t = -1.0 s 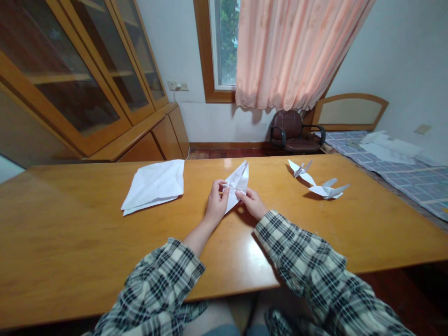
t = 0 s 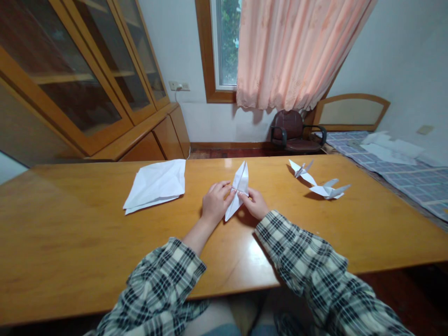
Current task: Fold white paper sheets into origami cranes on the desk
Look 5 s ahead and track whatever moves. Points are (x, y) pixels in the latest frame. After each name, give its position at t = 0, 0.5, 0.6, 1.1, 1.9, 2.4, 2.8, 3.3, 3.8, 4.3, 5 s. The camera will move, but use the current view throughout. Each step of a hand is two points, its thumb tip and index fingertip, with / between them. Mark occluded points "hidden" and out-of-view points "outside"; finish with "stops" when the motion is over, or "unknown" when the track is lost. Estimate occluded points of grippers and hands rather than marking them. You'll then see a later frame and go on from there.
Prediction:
right hand: (237, 193)/(237, 199) (236, 195)/(236, 200) (236, 195)/(236, 201) (237, 195)/(239, 203) (238, 192)/(235, 192) (241, 188)/(238, 193) (240, 188)/(237, 189) (238, 190)/(237, 183) (241, 188)/(242, 184) (239, 192)/(240, 189) (243, 189)/(242, 189)

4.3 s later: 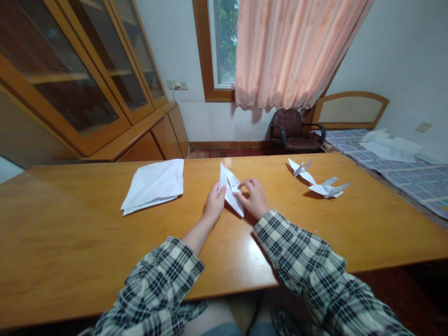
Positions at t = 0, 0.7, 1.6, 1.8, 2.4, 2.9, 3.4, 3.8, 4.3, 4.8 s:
white origami paper: (231, 189) (231, 184) (235, 178) (236, 177) (231, 182) (229, 183) (229, 185) (232, 185) stops
left hand: (228, 185)/(227, 184) (232, 189)/(231, 189) (226, 189)/(227, 187) (221, 187)/(222, 183) (207, 183)/(208, 181) (213, 180)/(208, 178) (218, 180)/(217, 178) (218, 189)/(210, 180) (219, 178)/(225, 183) (225, 189)/(225, 188)
right hand: (238, 192)/(239, 189) (241, 189)/(241, 188) (246, 180)/(247, 187) (247, 180)/(247, 187) (246, 181)/(245, 187) (248, 181)/(247, 186) (248, 182)/(246, 185) (251, 181)/(248, 184) stops

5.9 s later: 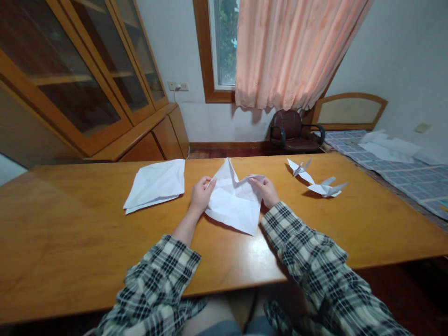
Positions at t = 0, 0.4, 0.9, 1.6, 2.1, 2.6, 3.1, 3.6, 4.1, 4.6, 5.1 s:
white origami paper: (234, 199) (236, 196) (235, 209) (235, 213) (236, 212) (242, 198) (145, 162) (153, 181) stops
white paper crane: (326, 189) (326, 189) (326, 189) (326, 189) (326, 189) (326, 189) (326, 189) (326, 189) (326, 189) (326, 187) (317, 175)
left hand: (215, 181)/(212, 185) (214, 182)/(214, 189) (218, 180)/(219, 183) (210, 176)/(210, 183) (207, 176)/(207, 188) (223, 194)/(222, 197) (118, 182)/(124, 186) (139, 190)/(121, 182) (225, 194)/(230, 186) (217, 192)/(223, 188) (224, 188)/(225, 183)
right hand: (251, 179)/(250, 175) (260, 172)/(255, 175) (250, 179)/(247, 182) (248, 182)/(248, 185) (257, 174)/(259, 187) (271, 168)/(273, 184) (272, 169)/(264, 178) (272, 169)/(264, 178) (283, 174)/(284, 167) (316, 191)/(317, 190) (326, 184)/(323, 182)

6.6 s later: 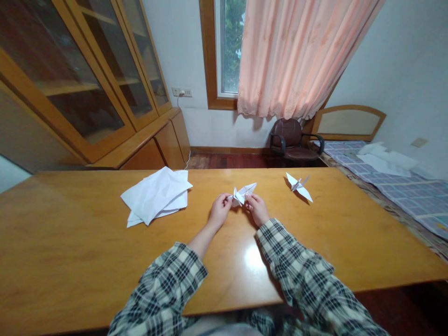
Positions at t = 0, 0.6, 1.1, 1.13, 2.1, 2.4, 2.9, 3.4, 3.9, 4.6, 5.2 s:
white paper crane: (242, 195) (238, 192) (232, 196) (233, 196) (235, 204) (233, 201) (229, 194) (226, 194) (230, 197) (240, 199) (237, 203)
left hand: (231, 200)/(233, 198) (229, 195)/(227, 193) (233, 197)/(232, 195) (233, 197)/(232, 195) (234, 201)/(233, 201) (229, 196)/(227, 199) (219, 191)/(219, 193) (220, 193)/(220, 195) (230, 198)/(227, 193) (233, 202)/(231, 200) (232, 201)/(230, 204)
right hand: (246, 194)/(246, 200) (244, 197)/(243, 196) (239, 205)/(233, 203) (239, 206)/(233, 203) (240, 200)/(240, 203) (243, 199)/(243, 203) (241, 200)/(243, 205) (235, 207)/(234, 198) (240, 202)/(239, 205) (244, 197)/(244, 200) (240, 201)/(240, 200)

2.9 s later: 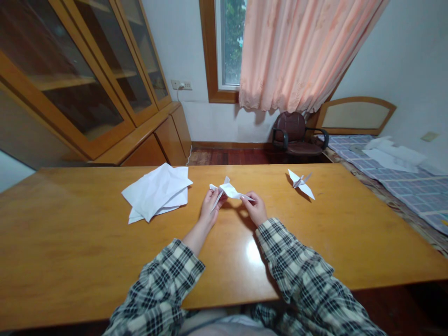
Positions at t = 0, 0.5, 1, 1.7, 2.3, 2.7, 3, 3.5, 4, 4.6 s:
white paper crane: (229, 191) (226, 192) (230, 195) (241, 197) (237, 200) (235, 203) (233, 204) (230, 208) (230, 206) (236, 193)
left hand: (219, 188)/(219, 190) (220, 190)/(220, 192) (230, 196)/(228, 190) (233, 200)/(231, 197) (233, 198)/(230, 201) (234, 199)/(232, 195) (234, 200)/(231, 197) (234, 200)/(234, 199) (230, 196)/(228, 201) (226, 195)/(227, 192)
right hand: (242, 197)/(244, 202) (235, 204)/(234, 195) (240, 199)/(240, 202) (244, 195)/(244, 197) (240, 198)/(241, 197) (237, 201)/(238, 201) (236, 202)/(238, 202) (239, 200)/(241, 195) (242, 197)/(242, 196) (245, 193)/(243, 193)

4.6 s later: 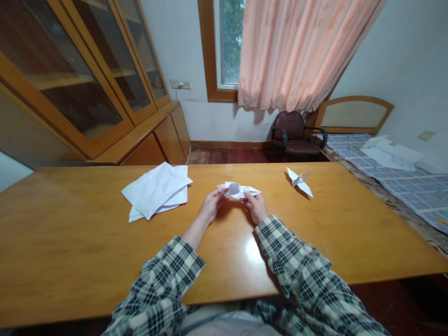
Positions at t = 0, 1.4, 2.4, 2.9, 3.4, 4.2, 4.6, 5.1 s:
left hand: (226, 193)/(227, 190) (230, 193)/(230, 194) (232, 197)/(234, 205) (230, 196)/(232, 203) (232, 198)/(232, 206) (233, 198)/(233, 206) (229, 195)/(231, 197) (228, 197)/(230, 189)
right hand: (244, 191)/(243, 191) (231, 205)/(235, 203) (236, 201)/(239, 197) (236, 201)/(236, 195) (239, 202)/(238, 192) (240, 195)/(241, 197) (240, 195)/(242, 199) (237, 198)/(239, 201)

